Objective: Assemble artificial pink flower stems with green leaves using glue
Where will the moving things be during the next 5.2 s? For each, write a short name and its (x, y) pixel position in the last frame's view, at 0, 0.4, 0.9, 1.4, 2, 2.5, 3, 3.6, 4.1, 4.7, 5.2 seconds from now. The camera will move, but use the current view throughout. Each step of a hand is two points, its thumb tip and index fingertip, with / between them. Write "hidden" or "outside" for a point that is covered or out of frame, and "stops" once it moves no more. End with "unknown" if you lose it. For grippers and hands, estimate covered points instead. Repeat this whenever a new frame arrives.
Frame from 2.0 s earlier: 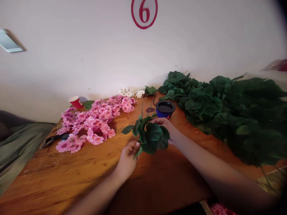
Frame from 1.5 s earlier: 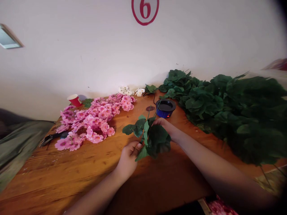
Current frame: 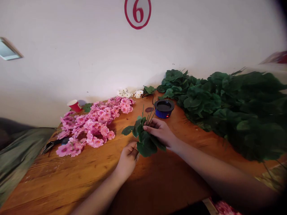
green leafy stem bunch: (143, 136) (142, 136) (141, 138) (140, 137) (144, 137) (145, 137) (144, 137) (143, 137) (143, 139) (140, 142) (143, 138)
left hand: (143, 146)/(138, 155) (143, 152)/(138, 157) (142, 149)/(139, 158) (137, 146)/(141, 154) (136, 149)/(141, 151) (138, 147)/(142, 151) (139, 147)/(142, 154) (140, 146)/(142, 154) (141, 146)/(143, 156) (139, 151)/(140, 157) (135, 148)/(139, 151)
right hand: (143, 128)/(145, 126) (140, 137)/(142, 137) (139, 141)/(141, 140) (142, 138)/(142, 136) (145, 136)/(150, 138) unknown

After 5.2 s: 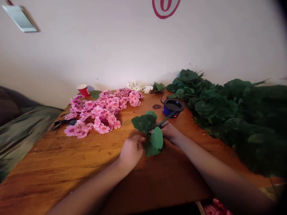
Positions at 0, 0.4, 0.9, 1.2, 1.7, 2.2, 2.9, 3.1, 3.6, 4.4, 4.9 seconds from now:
green leafy stem bunch: (150, 131) (149, 133) (147, 131) (149, 127) (146, 133) (149, 134) (146, 136) (147, 136) (145, 148) (139, 146) (141, 142)
left hand: (140, 140)/(144, 143) (140, 141)/(143, 144) (140, 139)/(142, 144) (140, 132)/(139, 135) (151, 154)/(150, 133) (155, 155)/(150, 128) (150, 144)/(148, 126) (144, 140)/(148, 127) (151, 151)/(150, 131) (135, 139)/(136, 121) (139, 134)/(141, 131)
right hand: (150, 134)/(152, 131) (149, 135)/(150, 132) (147, 133)/(146, 132) (149, 128)/(149, 128) (146, 142)/(145, 139) (145, 139)/(145, 141) (146, 142)/(140, 141) (147, 140)/(141, 138) (150, 148)/(144, 148) (148, 151)/(134, 139) (144, 152)/(133, 138)

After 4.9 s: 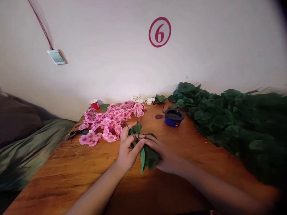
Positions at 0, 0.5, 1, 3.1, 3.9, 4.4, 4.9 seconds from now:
green leafy stem bunch: (144, 148) (145, 148) (145, 150) (139, 142) (145, 145) (146, 146) (145, 141)
left hand: (143, 140)/(144, 137) (140, 142)/(143, 138) (145, 146)/(143, 137) (133, 137)/(136, 128) (140, 138)/(144, 134) (142, 137)/(148, 137) (140, 134)/(143, 131)
right hand: (148, 157)/(138, 142) (148, 159)/(143, 139) (149, 172)/(141, 147) unknown

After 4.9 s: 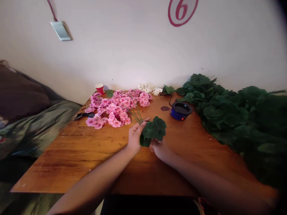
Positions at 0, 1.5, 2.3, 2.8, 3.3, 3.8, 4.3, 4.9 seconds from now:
green leafy stem bunch: (150, 130) (137, 143) (139, 138) (147, 147) stops
pink blossom sprig: (145, 99) (141, 99) (159, 95) (160, 95) (179, 97) (174, 118) (172, 122) (172, 106)
left hand: (145, 123)/(149, 120) (138, 128)/(136, 122) (138, 121)/(132, 114) (139, 117)/(138, 110) (159, 90)/(152, 105) (164, 105)/(152, 114) (159, 109)/(149, 117) (158, 101)/(147, 112)
right hand: (146, 135)/(149, 143) (143, 105)/(140, 104) (167, 95)/(162, 93) (169, 98)/(162, 93) (182, 82)/(172, 83) (165, 100)/(161, 97) (169, 109)/(161, 94) (191, 77)/(186, 75)

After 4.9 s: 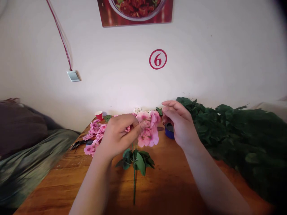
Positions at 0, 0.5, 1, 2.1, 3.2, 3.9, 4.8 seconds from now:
pink blossom sprig: (148, 130) (153, 124) (153, 125) (151, 124) (153, 125) stops
left hand: (144, 126)/(138, 134) (150, 124)/(143, 129) (156, 128)/(152, 116) (151, 124)/(151, 113) (156, 127)/(152, 114) (153, 121)/(149, 117) (158, 125)/(152, 107)
right hand: (163, 109)/(162, 106) (158, 111)/(142, 113) (157, 111)/(155, 120) (155, 114)/(152, 112) (156, 118)/(161, 115) (160, 116)/(157, 117) (159, 118)/(165, 122)

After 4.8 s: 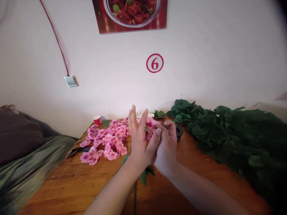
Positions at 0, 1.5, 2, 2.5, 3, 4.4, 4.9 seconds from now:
pink blossom sprig: (152, 128) (149, 135) (149, 131) (144, 132) (141, 130) (148, 130) (147, 130)
left hand: (157, 130)/(150, 112) (154, 130)/(155, 124) (146, 125)/(151, 121) (152, 125)/(153, 121) (141, 124)/(148, 122) (149, 121)/(155, 122) (148, 122)/(153, 123)
right hand: (158, 123)/(164, 127) (157, 126)/(159, 128) (152, 126)/(147, 126) (149, 125)/(143, 129) (144, 123)/(135, 122) (144, 126)/(145, 132) (150, 122)/(139, 126)

